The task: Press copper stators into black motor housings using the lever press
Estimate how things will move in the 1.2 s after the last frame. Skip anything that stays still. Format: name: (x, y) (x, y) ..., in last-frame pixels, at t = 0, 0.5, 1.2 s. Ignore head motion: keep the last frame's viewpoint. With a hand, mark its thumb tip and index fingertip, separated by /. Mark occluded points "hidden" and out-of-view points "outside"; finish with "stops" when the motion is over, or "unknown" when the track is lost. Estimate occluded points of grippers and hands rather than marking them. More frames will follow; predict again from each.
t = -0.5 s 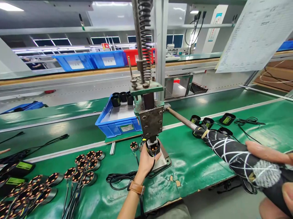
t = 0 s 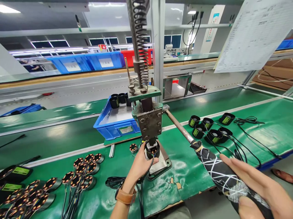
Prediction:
left hand: (157, 158)/(150, 143) (160, 152)/(153, 141) (159, 152)/(153, 141)

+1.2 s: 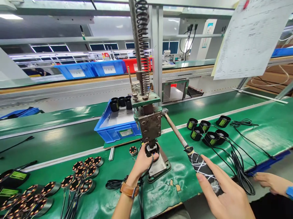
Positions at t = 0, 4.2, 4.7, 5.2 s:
press lever with string-wrapped black grip: (201, 167) hidden (168, 51) (168, 51)
black motor housing with stator and cable: (152, 149) hidden (182, 130) (182, 130)
black motor housing with stator and cable: hidden hidden outside (153, 158)

